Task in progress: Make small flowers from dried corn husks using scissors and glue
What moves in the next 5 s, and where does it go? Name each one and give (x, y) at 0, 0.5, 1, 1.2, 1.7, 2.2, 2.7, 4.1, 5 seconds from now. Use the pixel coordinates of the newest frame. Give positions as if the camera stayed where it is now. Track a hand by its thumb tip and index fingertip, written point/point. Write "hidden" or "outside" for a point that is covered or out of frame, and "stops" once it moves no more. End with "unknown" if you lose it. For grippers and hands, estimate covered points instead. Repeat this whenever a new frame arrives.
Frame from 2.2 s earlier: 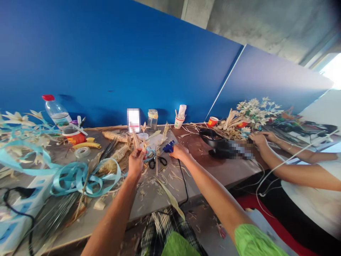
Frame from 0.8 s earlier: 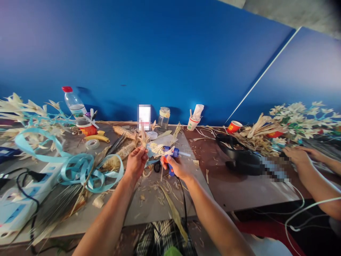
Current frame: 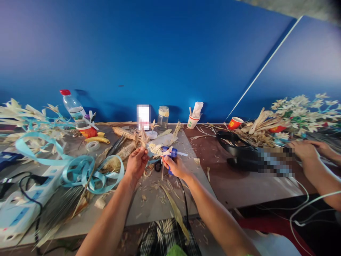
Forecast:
blue hot glue gun: (168, 153) (169, 153) (170, 153) (169, 152) (173, 151) (176, 148) stops
corn husk flower with ribbon-wrapped stem: (144, 142) (144, 142) (144, 141) (144, 141) (145, 142) (160, 150) (161, 150) stops
left hand: (146, 148)/(145, 151) (146, 148)/(145, 150) (145, 147)/(143, 150) (146, 147)/(144, 150) (149, 150)/(145, 153) (160, 157)/(157, 153) (159, 155)/(155, 154) (162, 156)/(160, 154) (162, 157)/(162, 154)
right hand: (165, 156)/(165, 164) (165, 157)/(166, 164) (166, 156)/(165, 163) (165, 156)/(166, 164) (171, 156)/(178, 153) (162, 157)/(159, 150) (159, 157)/(161, 156) stops

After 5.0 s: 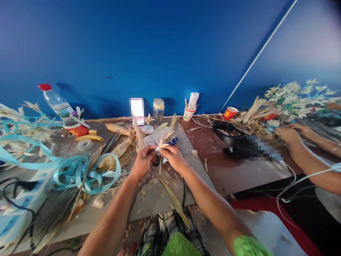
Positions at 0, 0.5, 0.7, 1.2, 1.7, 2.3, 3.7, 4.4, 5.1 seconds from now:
corn husk flower with ribbon-wrapped stem: (160, 146) (160, 147) (160, 148) (161, 147) (160, 147) (158, 146) (153, 149) (153, 148) (156, 146)

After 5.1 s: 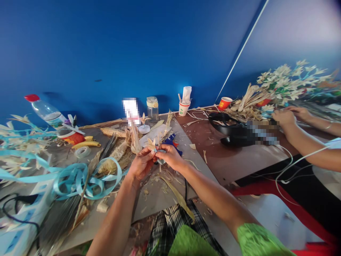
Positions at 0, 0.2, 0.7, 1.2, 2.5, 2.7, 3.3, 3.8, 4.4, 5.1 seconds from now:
right hand: (154, 153)/(155, 153) (154, 153)/(153, 154) (157, 154)/(154, 155) (154, 153)/(154, 153) (158, 146)/(157, 152) (157, 153)/(160, 154) (155, 154)/(156, 154) (154, 154)/(155, 156) (154, 155)/(155, 156) (155, 157)/(156, 158)

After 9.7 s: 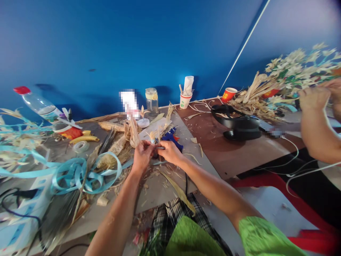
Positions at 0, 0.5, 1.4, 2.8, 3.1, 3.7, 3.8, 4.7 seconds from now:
corn husk flower with ribbon-wrapped stem: (153, 137) (150, 139) (159, 137) (161, 135) (161, 136) stops
left hand: (156, 144)/(151, 144) (157, 144)/(155, 147) (162, 148)/(160, 151) (160, 148)/(160, 151) (162, 149)/(160, 149) (162, 151)/(163, 147) stops
right hand: (156, 151)/(155, 152) (156, 147)/(158, 148) (161, 142)/(159, 143) (156, 141)/(161, 146) (160, 141)/(159, 140) (163, 143)/(158, 133) (164, 143)/(157, 133) (163, 140)/(165, 141)

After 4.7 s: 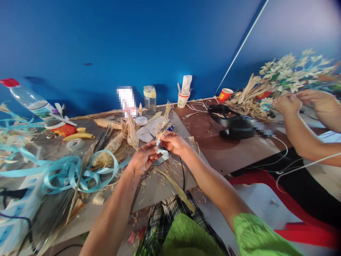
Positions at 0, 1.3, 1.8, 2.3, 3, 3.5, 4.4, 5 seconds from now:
blue hot glue gun: (170, 129) (166, 135) (180, 128) (165, 143) stops
corn husk flower with ribbon-wrapped stem: (158, 136) (144, 135) stops
left hand: (160, 148)/(160, 143) (148, 143)/(147, 137) (146, 144)/(146, 138) stops
right hand: (162, 138)/(163, 139) (167, 144)/(170, 138) (176, 131)/(174, 134) (162, 149)/(160, 148) stops

